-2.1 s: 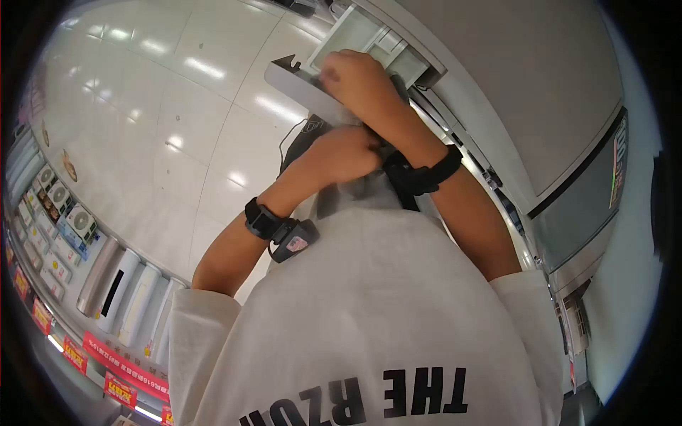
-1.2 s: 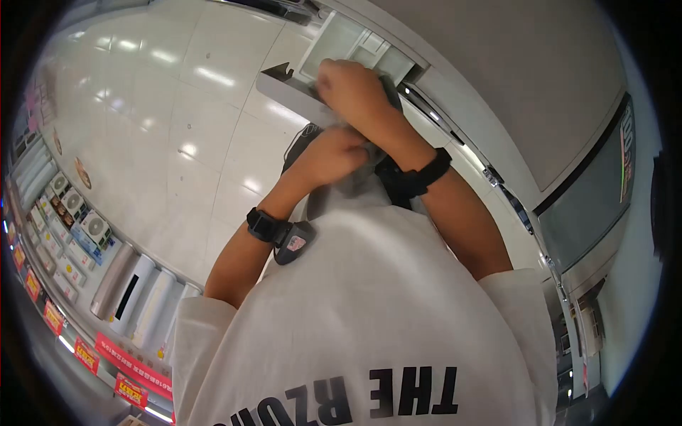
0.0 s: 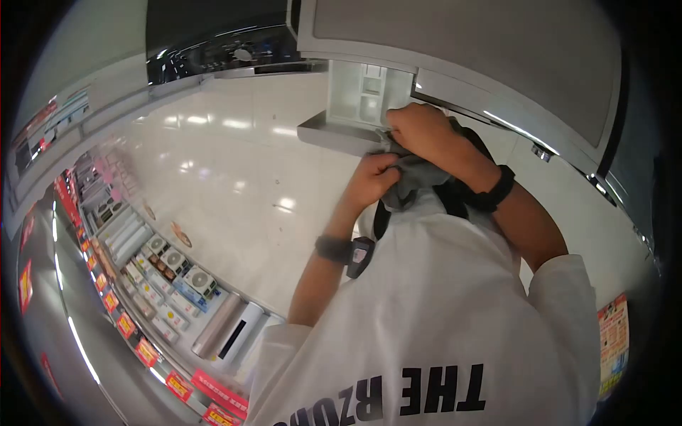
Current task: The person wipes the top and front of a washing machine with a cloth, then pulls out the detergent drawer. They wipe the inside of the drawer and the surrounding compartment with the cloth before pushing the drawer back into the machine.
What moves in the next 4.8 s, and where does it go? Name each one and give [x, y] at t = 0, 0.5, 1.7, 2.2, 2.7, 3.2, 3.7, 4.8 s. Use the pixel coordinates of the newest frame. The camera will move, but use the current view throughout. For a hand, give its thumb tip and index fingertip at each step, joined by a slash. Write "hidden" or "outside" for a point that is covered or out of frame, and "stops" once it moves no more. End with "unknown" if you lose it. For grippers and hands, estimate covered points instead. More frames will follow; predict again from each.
left hand: [395, 172]/[390, 176] [392, 175]/[406, 167] [397, 173]/[399, 178] [397, 174]/[401, 179] [396, 174]/[399, 178] [398, 175]/[401, 174] [396, 176]/[387, 177] [391, 180]/[390, 176]
right hand: [398, 130]/[401, 126] [349, 122]/[348, 118] [378, 126]/[375, 121] [381, 131]/[383, 124] [366, 126]/[366, 118] [355, 120]/[356, 115] [342, 121]/[346, 115] [384, 125]/[386, 123]

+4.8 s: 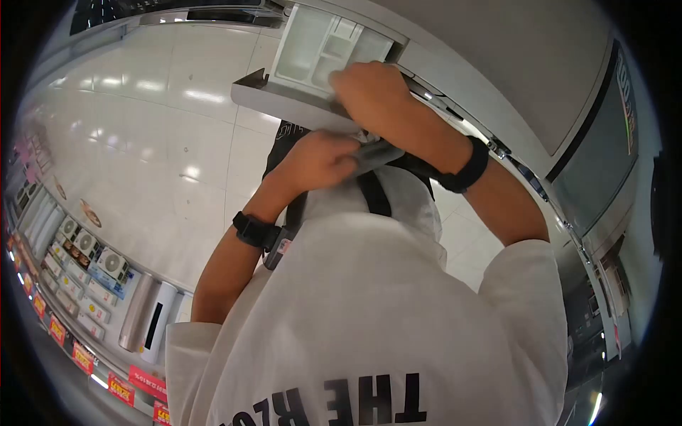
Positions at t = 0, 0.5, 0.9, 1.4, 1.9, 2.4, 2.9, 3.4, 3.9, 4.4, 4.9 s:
left hand: [348, 161]/[348, 156] [347, 163]/[348, 159] [345, 160]/[341, 158] [346, 163]/[340, 161] [346, 164]/[344, 160] [344, 166]/[340, 161] [351, 167]/[347, 162] [342, 157]/[341, 158] [346, 156]/[363, 148] [352, 159]/[353, 160] [356, 164]/[364, 156]
right hand: [349, 96]/[350, 94] [379, 110]/[390, 108] [354, 88]/[354, 83] [363, 100]/[357, 91] [356, 91]/[348, 76] [356, 93]/[355, 84] [359, 98]/[357, 88] [360, 121]/[350, 84] [330, 128]/[347, 99] [341, 127]/[355, 103] [332, 131]/[356, 106]

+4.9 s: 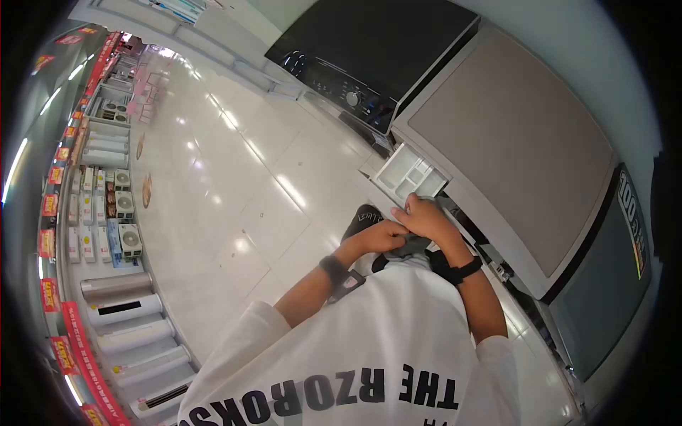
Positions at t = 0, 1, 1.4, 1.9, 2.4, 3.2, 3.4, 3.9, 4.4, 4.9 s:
right hand: [395, 211]/[413, 209] [389, 210]/[412, 207] [389, 211]/[413, 203] [388, 204]/[407, 201] [388, 200]/[405, 195] [390, 208]/[405, 196] [389, 211]/[404, 199] [392, 203]/[401, 196] [388, 212]/[400, 199] [380, 209]/[399, 189]

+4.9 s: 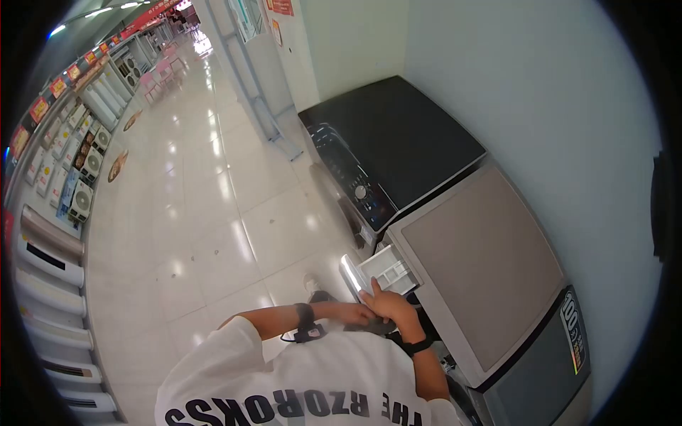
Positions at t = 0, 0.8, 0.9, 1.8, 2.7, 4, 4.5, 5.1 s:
gray cleaning cloth: [379, 325] [382, 323] [383, 324] [381, 328] [381, 330] [372, 317] [373, 312] [365, 313]
left hand: [365, 324]/[367, 326] [371, 321]/[374, 324] [371, 325]/[374, 327] [373, 326]/[373, 328] [369, 328]/[372, 330] [361, 311]/[367, 307] [364, 307]/[367, 303] [351, 312]/[356, 316]
right hand: [362, 294]/[378, 281] [363, 289]/[376, 280] [363, 291]/[375, 280] [364, 296]/[375, 287] [373, 291]/[382, 279] [393, 295]/[393, 288] [391, 312]/[398, 303] [373, 295]/[392, 292]

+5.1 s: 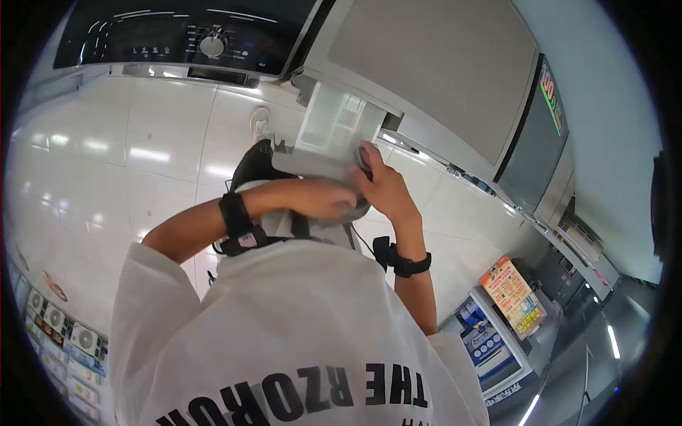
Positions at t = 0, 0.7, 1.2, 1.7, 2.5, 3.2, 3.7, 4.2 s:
gray cleaning cloth: [359, 200] [329, 201] [338, 200] [330, 197] [344, 135] [440, 250] [459, 237] [484, 242]
white detergent drawer with gray front: [332, 132] [332, 132] [332, 132] [332, 132] [325, 102] [427, 173] hidden hidden
left hand: [344, 213]/[349, 207] [315, 206]/[324, 202] [312, 211]/[321, 208] [305, 199]/[320, 197] [343, 127]/[352, 127] [449, 236]/[455, 235] [469, 225]/[466, 229] [494, 233]/[492, 236]
right hand: [352, 173]/[366, 145] [333, 188]/[360, 152] [344, 202]/[359, 184] [349, 190]/[348, 182] [357, 133]/[368, 122] [456, 249]/[466, 245] [492, 354]/[498, 357] [502, 376]/[515, 374]

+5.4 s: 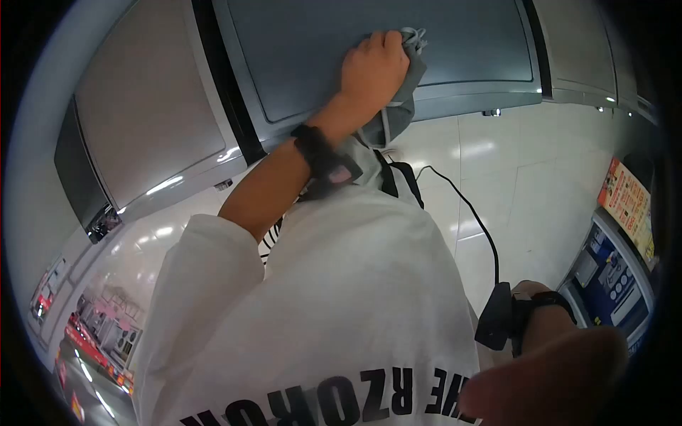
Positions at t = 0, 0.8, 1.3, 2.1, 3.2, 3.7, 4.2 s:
gray cleaning cloth: [397, 91] [495, 88] [457, 72] [418, 44] [563, 109] [514, 142] [441, 162]
left hand: [393, 51]/[388, 41] [504, 53]/[499, 44] [444, 65]/[440, 58] [389, 16]/[380, 10] [561, 110]/[561, 96] [522, 143]/[535, 124] [395, 184]/[399, 150]
right hand: outside [554, 313]/[557, 326] [483, 316]/[468, 329] [557, 353]/[539, 379] [589, 169]/[596, 143] [507, 139]/[514, 100] [490, 123]/[495, 101]

